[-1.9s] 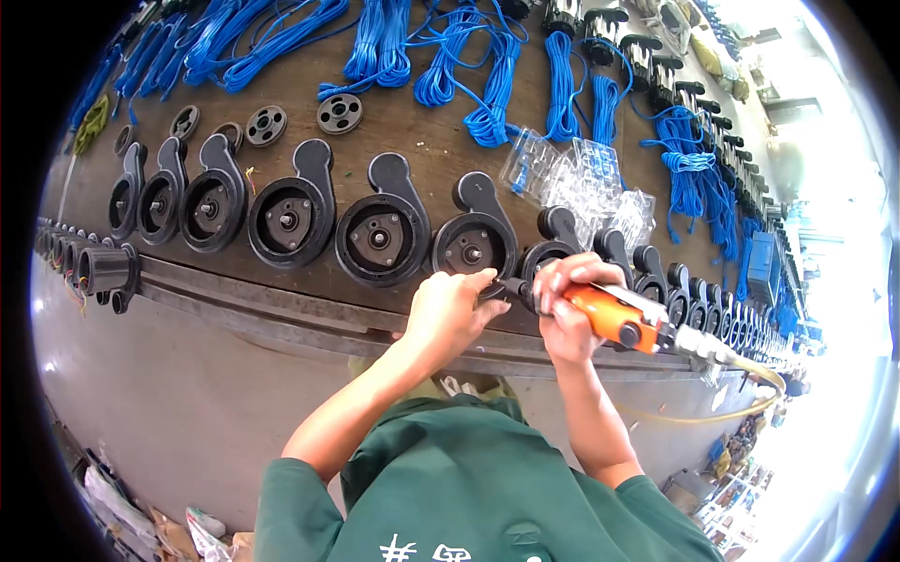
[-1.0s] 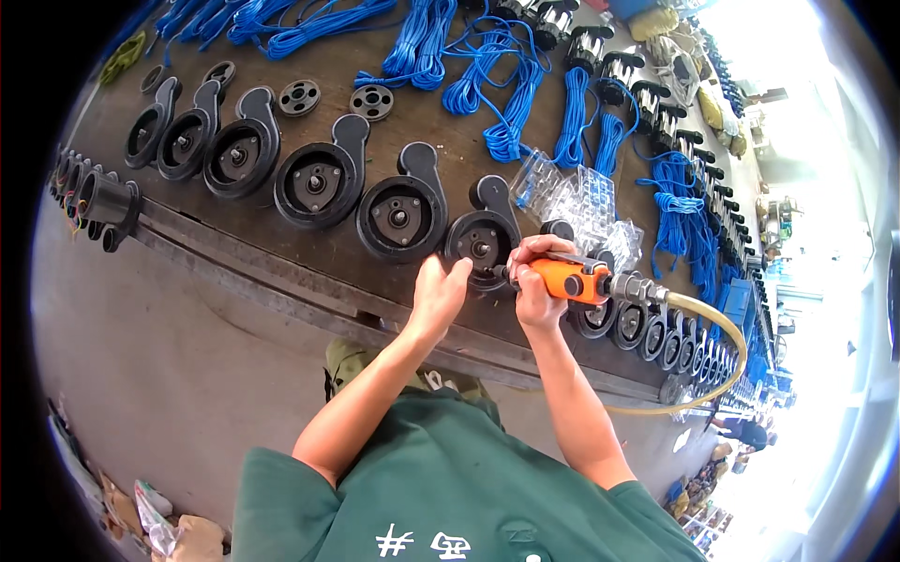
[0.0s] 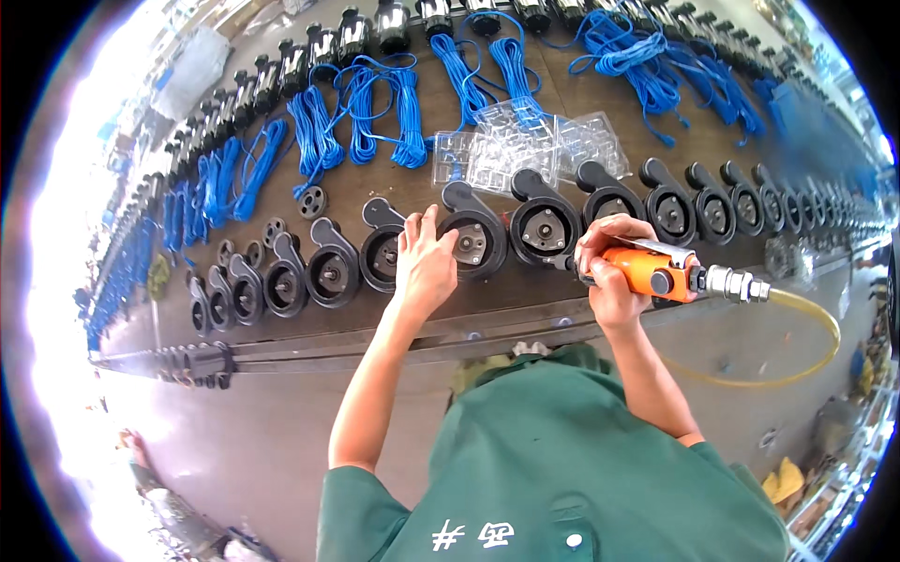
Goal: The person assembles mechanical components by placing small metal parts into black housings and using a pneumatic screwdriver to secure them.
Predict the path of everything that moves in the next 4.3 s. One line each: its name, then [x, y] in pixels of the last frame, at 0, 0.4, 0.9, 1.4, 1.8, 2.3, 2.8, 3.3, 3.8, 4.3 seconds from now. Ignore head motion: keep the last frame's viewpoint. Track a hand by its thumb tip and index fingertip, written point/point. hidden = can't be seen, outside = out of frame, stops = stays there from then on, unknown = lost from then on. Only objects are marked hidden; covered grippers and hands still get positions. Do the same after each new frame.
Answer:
orange pneumatic screwdriver with air hose: [644, 271] [629, 251] [552, 220] [534, 217] [529, 214] [528, 178] [522, 177] [519, 174] [518, 173] [498, 167]
left hand: [449, 254]/[451, 236] [459, 266]/[457, 226] [469, 265]/[465, 227] [469, 266]/[469, 228] [468, 267]/[467, 232] [472, 261]/[465, 239] stops
right hand: [597, 260]/[609, 227] [583, 242]/[591, 212] [507, 219]/[512, 193] [490, 219]/[495, 196] [484, 219]/[490, 197] [483, 187]/[489, 168] [478, 187]/[484, 167] [478, 185]/[483, 169] [477, 185]/[481, 166] [462, 187]/[462, 175]

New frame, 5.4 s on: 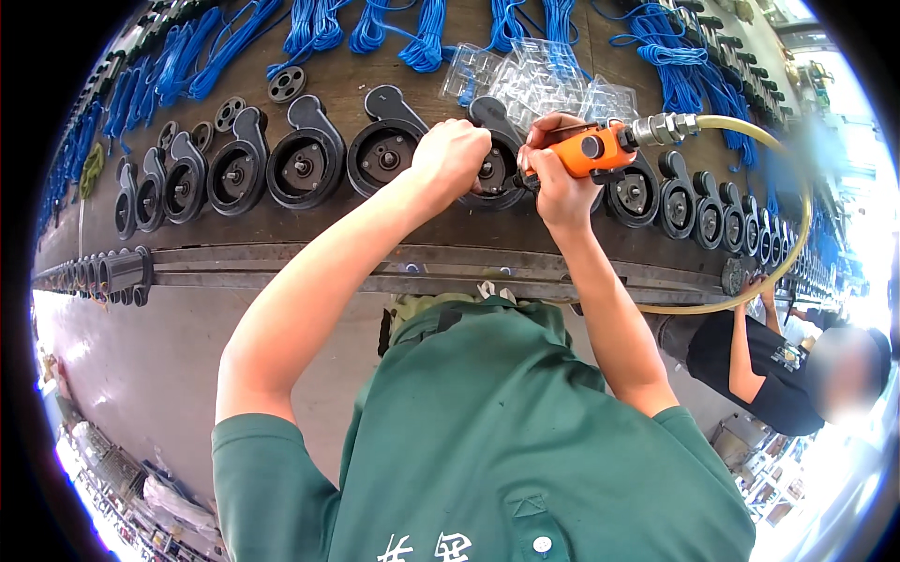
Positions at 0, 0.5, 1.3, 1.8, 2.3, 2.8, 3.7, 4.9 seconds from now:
orange pneumatic screwdriver with air hose: [588, 152] [564, 164] [569, 163] [546, 118] [514, 126] [472, 137] [575, 155] [575, 165]
left hand: [468, 183]/[472, 157] [468, 184]/[467, 161] [469, 202]/[453, 196] [472, 180]/[458, 166] [475, 185]/[465, 188] [455, 185]/[450, 178] [471, 182]/[454, 169] [474, 182]/[461, 170]
right hand: [528, 149]/[542, 126] [507, 164]/[516, 142] [514, 161]/[522, 138] [487, 121]/[495, 95] [466, 135]/[470, 112] [445, 148]/[451, 131] [517, 153]/[526, 121] [519, 164]/[522, 130]

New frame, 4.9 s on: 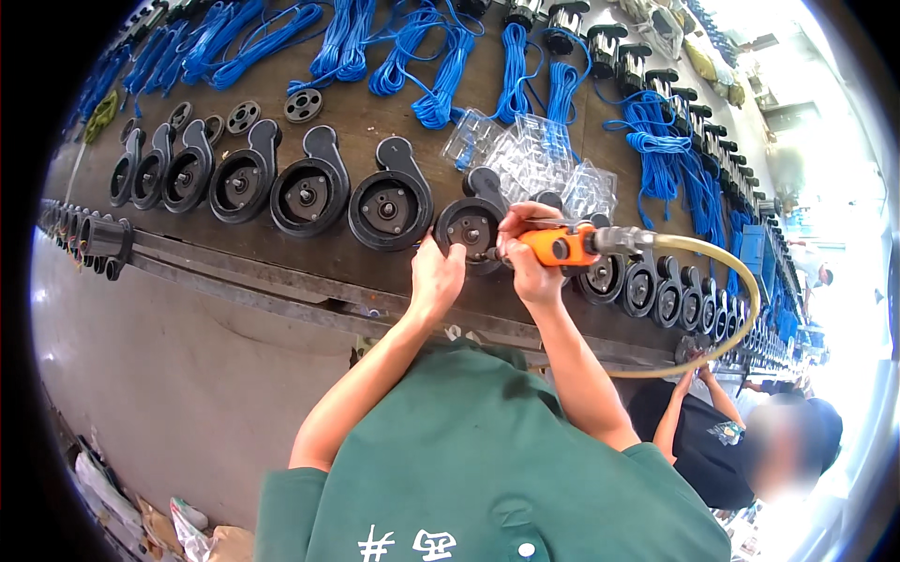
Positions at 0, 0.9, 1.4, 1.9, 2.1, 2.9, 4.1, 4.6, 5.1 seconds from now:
orange pneumatic screwdriver with air hose: [557, 246] [544, 187] [654, 264] [660, 304] [658, 299] [622, 257] [628, 257] [622, 271] [609, 268]
left hand: [459, 244]/[448, 230] [475, 252]/[462, 228] [497, 294]/[490, 294] [519, 260]/[531, 231] [519, 270]/[527, 235] [521, 269]/[518, 243] stops
right hand: [508, 237]/[516, 207] [497, 191]/[506, 173] [613, 232]/[636, 210] [636, 279]/[655, 265] [634, 275]/[651, 261] [589, 237]/[605, 225] [591, 242]/[603, 228] [586, 256]/[600, 241] [573, 256]/[586, 239]

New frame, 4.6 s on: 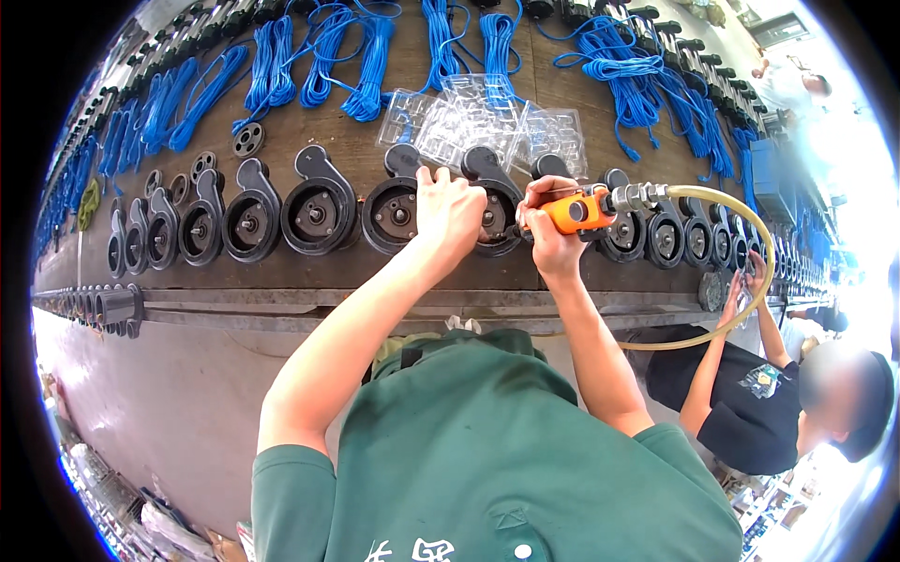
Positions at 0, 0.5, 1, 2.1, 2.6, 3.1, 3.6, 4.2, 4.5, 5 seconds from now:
orange pneumatic screwdriver with air hose: [574, 214] [557, 214] [543, 187] [458, 217] [468, 204] [462, 206] [579, 191] [563, 176] [550, 169] [573, 217]
left hand: [478, 235]/[465, 213] [478, 233]/[468, 209] [482, 245]/[465, 235] [461, 235]/[442, 216] [463, 230]/[453, 218] [461, 235]/[451, 224] [479, 231]/[469, 220] stops
right hand: [526, 207]/[536, 186] [511, 210]/[518, 187] [491, 185]/[500, 161] [429, 229]/[432, 200] [437, 215]/[445, 183] [433, 215]/[444, 189] [529, 181]/[540, 159] [516, 173]/[523, 152] [506, 170]/[514, 153] [530, 208]/[534, 184]

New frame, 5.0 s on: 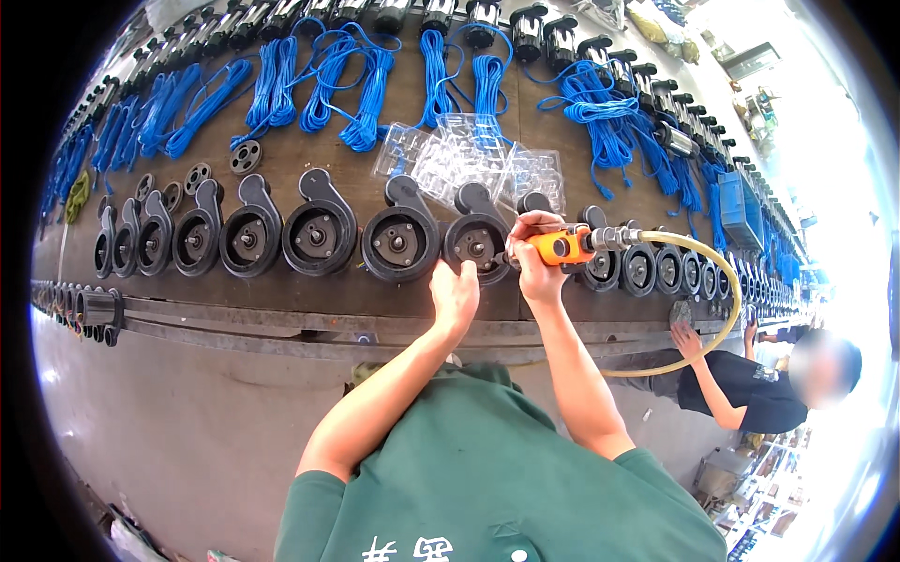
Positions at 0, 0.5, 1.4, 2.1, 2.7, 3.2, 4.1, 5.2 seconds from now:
orange pneumatic screwdriver with air hose: [558, 247] [543, 259] [645, 291] [666, 296] [650, 288] [618, 243] [612, 215] [629, 242]
left hand: [468, 262]/[457, 255] [465, 260]/[457, 253] [543, 310]/[532, 276] [526, 257]/[522, 234] [523, 268]/[524, 238] [528, 270]/[528, 236] [526, 268]/[521, 246] [530, 267]/[522, 245]
right hand: [520, 240]/[525, 217] [502, 253]/[508, 238] [608, 290]/[617, 269] [642, 286]/[654, 269] [623, 275]/[634, 258] [583, 233]/[595, 219] [576, 210]/[586, 198] [589, 238]/[599, 221]

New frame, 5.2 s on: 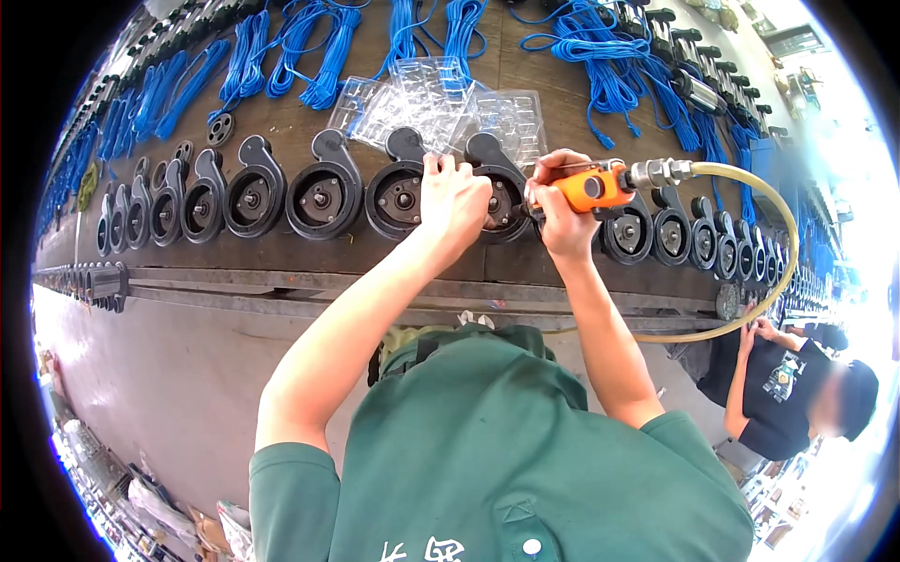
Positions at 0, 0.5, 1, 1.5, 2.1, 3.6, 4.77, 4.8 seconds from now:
orange pneumatic screwdriver with air hose: [591, 190] [583, 190] [585, 193] [570, 199] [574, 160] [568, 152] [521, 164] [521, 163]
left hand: [485, 220]/[475, 195] [482, 221]/[473, 194] [484, 221]/[473, 196] [484, 222]/[475, 193] [486, 251]/[472, 251] [485, 217]/[478, 213] [488, 217]/[481, 206] [488, 217]/[482, 205]
right hand: [535, 184]/[546, 162] [532, 188]/[543, 166] [532, 189]/[543, 167] [519, 195]/[529, 176] [525, 154]/[537, 134] [512, 154]/[516, 127] [470, 176]/[471, 157] [471, 175]/[472, 154]

